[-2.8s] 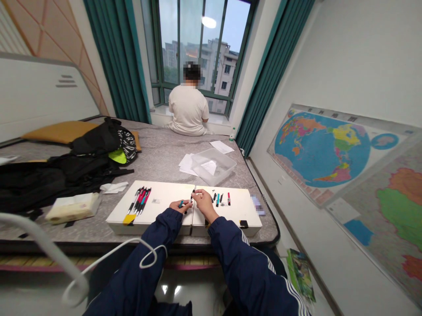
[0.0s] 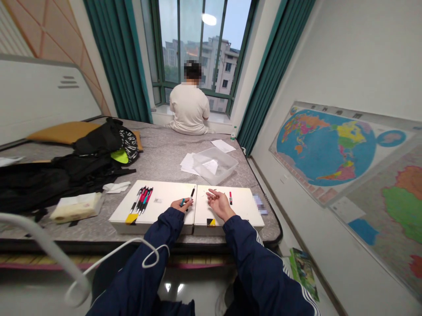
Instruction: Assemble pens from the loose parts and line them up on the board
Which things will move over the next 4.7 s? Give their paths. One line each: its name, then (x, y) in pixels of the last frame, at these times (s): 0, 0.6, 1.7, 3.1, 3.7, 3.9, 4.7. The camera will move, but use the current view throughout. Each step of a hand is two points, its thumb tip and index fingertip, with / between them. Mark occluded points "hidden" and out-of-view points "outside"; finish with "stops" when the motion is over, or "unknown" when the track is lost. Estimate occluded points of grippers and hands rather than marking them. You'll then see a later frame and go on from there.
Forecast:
left hand: (193, 201)/(191, 200) (194, 202)/(191, 200) (196, 205)/(196, 206) (195, 202)/(196, 206) (197, 206)/(196, 209) (196, 206)/(194, 209) (190, 197)/(188, 197)
right hand: (213, 193)/(210, 190) (215, 199)/(215, 195) (206, 194)/(202, 192) (199, 191)/(197, 190) (191, 194)/(191, 192) (190, 194)/(189, 192) (227, 205)/(224, 205)

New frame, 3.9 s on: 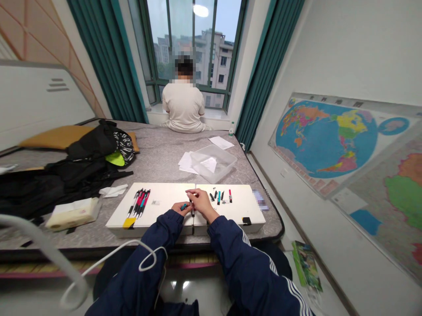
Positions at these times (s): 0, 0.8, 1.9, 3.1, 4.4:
black pen with clear barrel: (192, 205) (184, 198) (187, 197) (190, 200) (186, 201)
left hand: (194, 207)/(193, 209) (188, 198)/(186, 198) (190, 196)/(187, 198) (192, 201)/(190, 200) (190, 201)/(188, 199)
right hand: (187, 194)/(186, 193) (226, 204)/(223, 203) (203, 204)/(202, 203) (202, 207)/(203, 204) (225, 202)/(225, 203)

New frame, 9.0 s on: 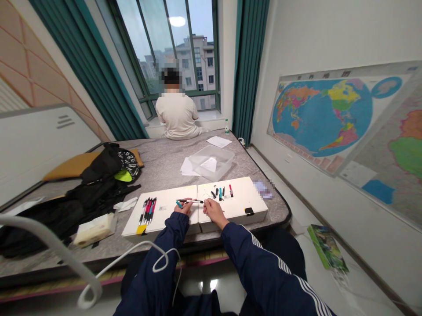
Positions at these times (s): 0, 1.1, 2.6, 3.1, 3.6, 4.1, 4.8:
black pen with clear barrel: (192, 201) (191, 201) (192, 200) (186, 202) (202, 209) (203, 207) (204, 205)
teal pen part: (179, 205) (179, 205) (180, 204) (178, 204) (195, 212) stops
left hand: (193, 202)/(191, 200) (193, 202)/(191, 200) (193, 201)/(192, 199) (188, 198)/(189, 202) (206, 213)/(206, 210) (206, 211)/(203, 210) (205, 209)/(203, 210)
right hand: (205, 201)/(204, 207) (204, 203)/(203, 204) (204, 205)/(202, 197) (205, 202)/(204, 201) (206, 199)/(208, 207) (206, 200)/(208, 204) (207, 200)/(209, 204)

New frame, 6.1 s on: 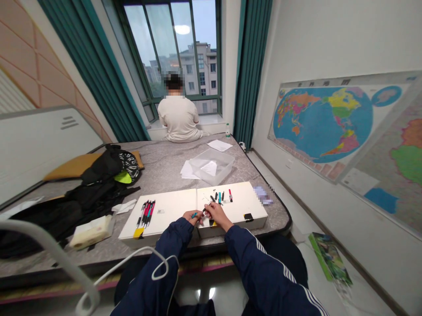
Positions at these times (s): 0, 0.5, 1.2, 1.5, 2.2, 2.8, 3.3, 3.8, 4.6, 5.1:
black pen with clear barrel: (202, 212) (203, 211) (203, 210) (205, 211) (201, 207) (201, 199) (195, 206) stops
teal pen part: (194, 216) (194, 215) (193, 214) (194, 214) (191, 211) (186, 210) stops
left hand: (203, 211)/(204, 217) (202, 211)/(202, 215) (202, 210)/(201, 216) (203, 212)/(201, 217) (199, 208)/(201, 210) (195, 206)/(197, 208) stops
right hand: (205, 205)/(207, 210) (206, 203)/(209, 211) (206, 204)/(208, 210) (204, 206)/(208, 212) (204, 200)/(204, 199) (207, 189)/(207, 188) (235, 187)/(237, 189) (233, 197)/(234, 195) (201, 195)/(205, 199) (197, 200)/(201, 201)

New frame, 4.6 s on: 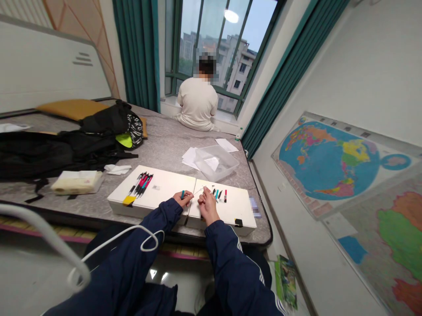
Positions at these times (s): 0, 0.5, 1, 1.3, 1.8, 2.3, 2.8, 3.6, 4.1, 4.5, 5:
left hand: (194, 196)/(192, 197) (194, 196)/(193, 197) (194, 195)/(195, 198) (194, 196)/(195, 198) (195, 197)/(195, 199) (200, 203)/(198, 202) stops
right hand: (205, 187)/(206, 192) (200, 191)/(202, 193) (213, 185)/(212, 184) (210, 184)/(209, 183) (208, 185)/(206, 184) (203, 194)/(197, 192) (201, 196)/(195, 197) stops

